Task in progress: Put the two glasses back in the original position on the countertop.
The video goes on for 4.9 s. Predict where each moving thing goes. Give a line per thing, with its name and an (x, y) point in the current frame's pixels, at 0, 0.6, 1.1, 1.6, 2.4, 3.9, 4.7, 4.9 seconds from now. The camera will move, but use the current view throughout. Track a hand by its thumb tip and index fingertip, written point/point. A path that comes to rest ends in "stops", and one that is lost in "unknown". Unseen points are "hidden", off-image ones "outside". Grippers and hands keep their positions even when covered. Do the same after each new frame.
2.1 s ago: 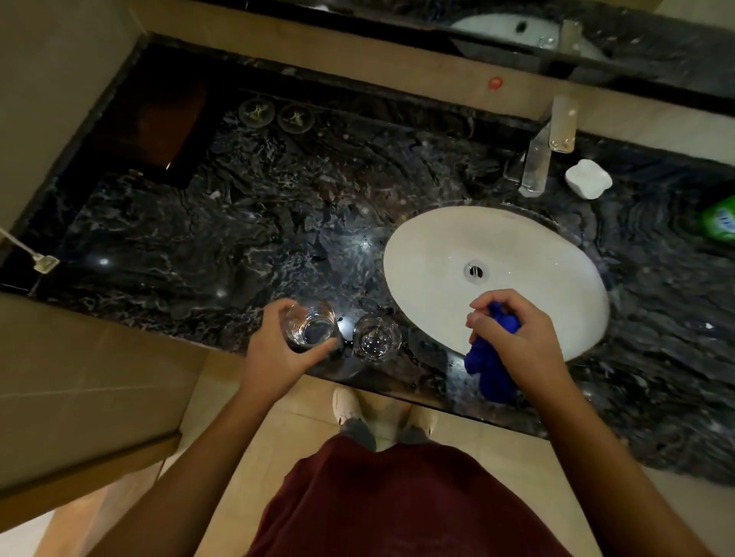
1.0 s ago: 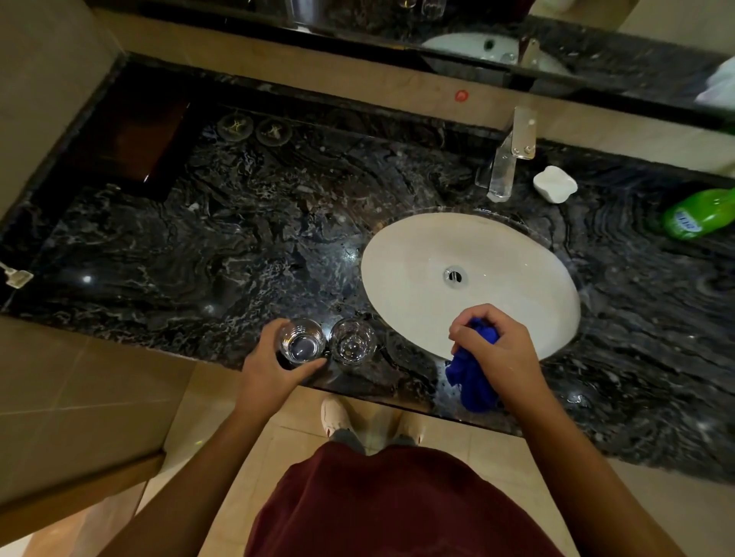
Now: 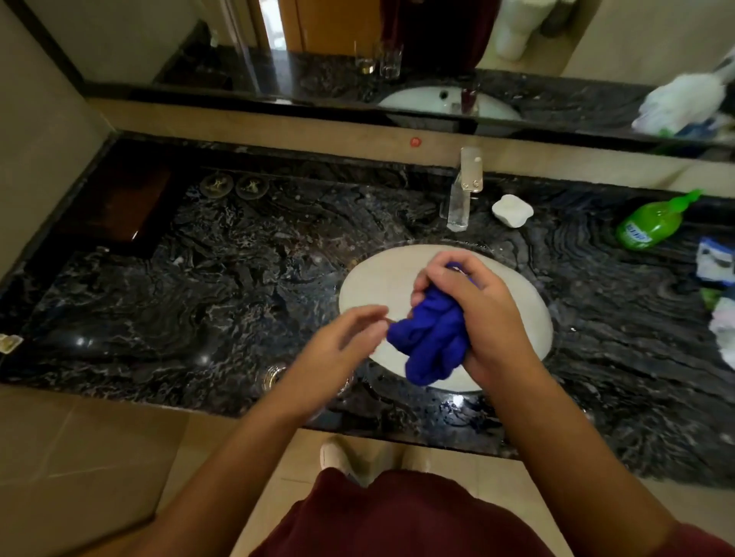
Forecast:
blue towel: (432, 334) (466, 306) (518, 325) (506, 306) (427, 327) (285, 290) (279, 315) (278, 315)
left hand: (390, 328)/(393, 314) (459, 276)/(448, 280) (556, 288)/(525, 277) (517, 268)/(501, 275) (410, 317)/(418, 310) (247, 269)/(247, 264) (251, 306)/(244, 300) (247, 305)/(233, 290)
right hand: (428, 273)/(431, 275) (499, 286)/(489, 293) (528, 310)/(524, 308) (560, 289)/(556, 299) (448, 313)/(427, 344) (315, 287)/(318, 280) (305, 318)/(319, 310) (307, 314)/(324, 300)

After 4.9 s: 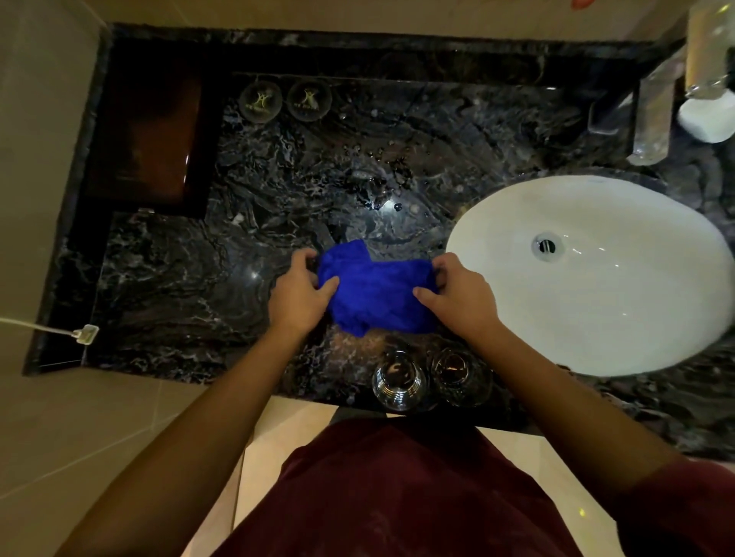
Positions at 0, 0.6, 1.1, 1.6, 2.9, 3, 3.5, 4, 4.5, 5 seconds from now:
round clear drinking glass: (400, 381) (400, 381) (400, 381) (400, 381) (379, 350) (368, 356) (301, 338) (252, 221) (223, 122) (231, 58)
faceted clear drinking glass: (458, 374) (458, 374) (458, 374) (458, 374) (526, 398) (552, 411) (689, 406) (601, 203) (383, 74) (316, 29)
left hand: (337, 279)/(316, 258) (352, 315)/(339, 273) (351, 313)/(341, 269) (407, 410)/(382, 333) (414, 443)/(372, 368) (403, 460)/(363, 387) (361, 528)/(279, 379) (302, 308)/(219, 192) (236, 131)/(178, 68) (235, 58)/outside
right hand: (415, 290)/(432, 268) (415, 316)/(408, 270) (431, 308)/(430, 263) (462, 421)/(461, 338) (507, 477)/(561, 396) (529, 503)/(601, 420) outside (592, 318)/(678, 121) (342, 108)/(367, 7) (268, 33)/outside

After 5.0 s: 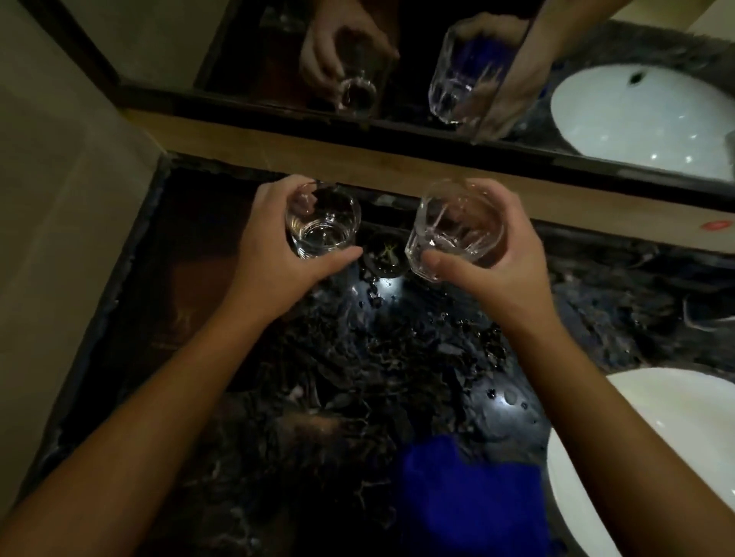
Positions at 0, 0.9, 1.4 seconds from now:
round clear drinking glass: (323, 221) (327, 235) (329, 230)
faceted clear drinking glass: (454, 230) (395, 249) (398, 243)
left hand: (357, 255)/(319, 187) (345, 257)/(316, 203) (345, 253)/(311, 192)
right hand: (424, 256)/(467, 185) (373, 273)/(404, 220) (377, 265)/(411, 222)

